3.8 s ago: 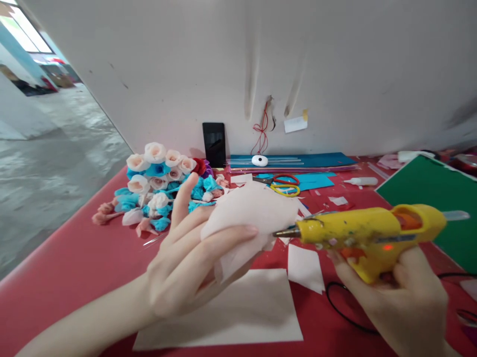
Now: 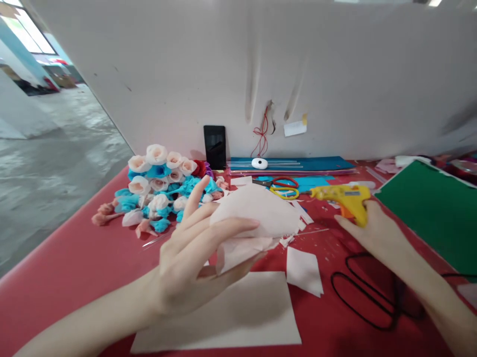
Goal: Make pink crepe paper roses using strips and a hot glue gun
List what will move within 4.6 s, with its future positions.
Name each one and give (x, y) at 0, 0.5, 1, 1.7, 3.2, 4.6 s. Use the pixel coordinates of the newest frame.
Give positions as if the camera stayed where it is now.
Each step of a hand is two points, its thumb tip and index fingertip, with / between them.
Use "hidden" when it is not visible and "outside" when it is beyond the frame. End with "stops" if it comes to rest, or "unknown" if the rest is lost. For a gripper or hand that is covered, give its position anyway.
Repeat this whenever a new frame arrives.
yellow hot glue gun: (347, 198) (317, 229) stops
pink crepe paper rose on wire stem: (252, 226) (252, 220) (246, 220) (262, 240) (270, 256) (268, 252)
left hand: (254, 243)/(258, 228) (257, 242)/(248, 223) (255, 236)/(246, 202) (266, 263)/(241, 200) (269, 268)/(264, 227) (262, 269)/(252, 228)
right hand: (342, 214)/(354, 214) (316, 233)/(323, 233) unknown

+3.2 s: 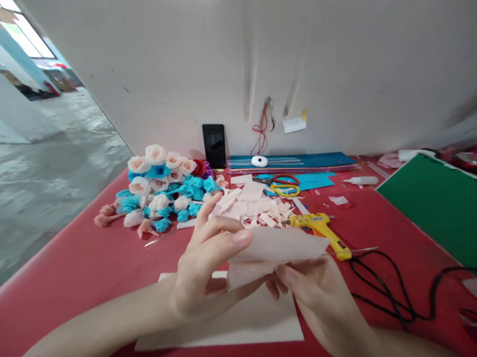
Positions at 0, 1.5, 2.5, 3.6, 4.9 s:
pink crepe paper rose on wire stem: (268, 254) (267, 249) (263, 240) (235, 197) (246, 201)
left hand: (267, 265)/(259, 224) (260, 266)/(248, 225) (270, 267)/(236, 204) (243, 211)/(225, 160) (252, 222)/(229, 171)
right hand: (272, 261)/(272, 253) (274, 266)/(269, 248) (284, 255)/(275, 241) (324, 198)/(307, 188) (271, 230)/(267, 247)

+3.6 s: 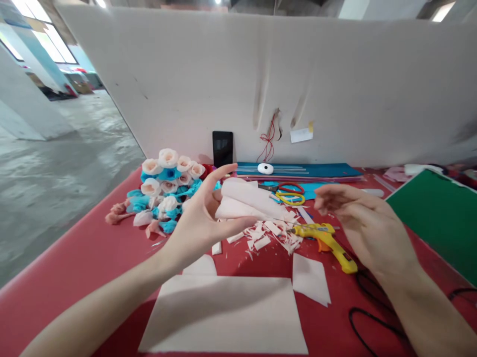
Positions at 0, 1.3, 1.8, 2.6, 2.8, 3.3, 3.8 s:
pink crepe paper rose on wire stem: (247, 203) (257, 208) (262, 209) (262, 216) (259, 217) (255, 219) (249, 219)
left hand: (255, 218)/(239, 168) (264, 229)/(243, 179) (265, 230)/(266, 229) (269, 240)/(264, 239) (269, 241)/(263, 234) (268, 240)/(266, 231) (270, 243)/(272, 239)
right hand: (332, 209)/(315, 199) (280, 237)/(276, 254) (278, 237)/(274, 255) (278, 242)/(280, 263) (277, 247)/(276, 263) (275, 250)/(272, 264) (272, 256)/(270, 272)

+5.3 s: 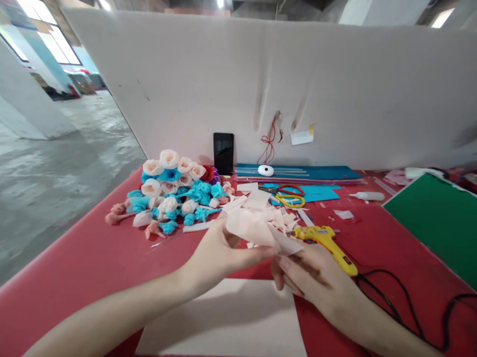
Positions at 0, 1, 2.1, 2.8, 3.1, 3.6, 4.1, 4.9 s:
pink crepe paper rose on wire stem: (258, 230) (264, 250) (267, 291) (264, 291) (262, 292) (262, 291) (262, 290) (271, 272)
left hand: (278, 249)/(276, 245) (251, 211)/(248, 223) (280, 260)/(283, 261) (275, 263)/(275, 264) (277, 272)/(275, 277) (274, 267)/(275, 273) (275, 265)/(274, 271) (277, 283)/(278, 275)
right hand: (276, 256)/(279, 283) (289, 261)/(308, 284) (294, 295)/(296, 323) (288, 297)/(292, 321) (286, 298)/(291, 322) (286, 296)/(292, 321) (285, 298)/(286, 322) (286, 282)/(288, 299)

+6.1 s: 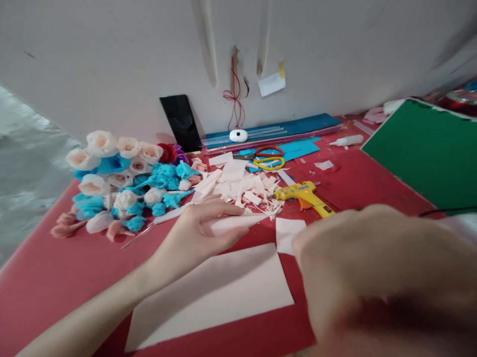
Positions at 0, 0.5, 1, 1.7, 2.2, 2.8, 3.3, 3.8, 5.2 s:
yellow hot glue gun: (304, 194) (304, 194) (304, 194) (304, 194) (304, 194) (305, 194) (311, 195) hidden (328, 180)
pink crepe paper rose on wire stem: (231, 224) (234, 225) (238, 225) (257, 244) (257, 242) (254, 238) (253, 238) (254, 236) (291, 228)
left hand: (243, 229)/(245, 220) (246, 228)/(243, 218) (248, 227)/(248, 221) (270, 247)/(268, 239) (269, 247)/(274, 244) (263, 240)/(264, 239) (262, 239)/(261, 236) (262, 239)/(258, 235) (291, 235)/(299, 231)

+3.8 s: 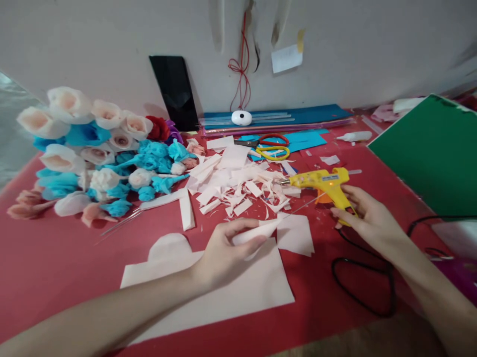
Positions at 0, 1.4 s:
pink crepe paper rose on wire stem: (257, 232) (296, 225)
left hand: (266, 236)/(262, 231) (296, 233)/(304, 228)

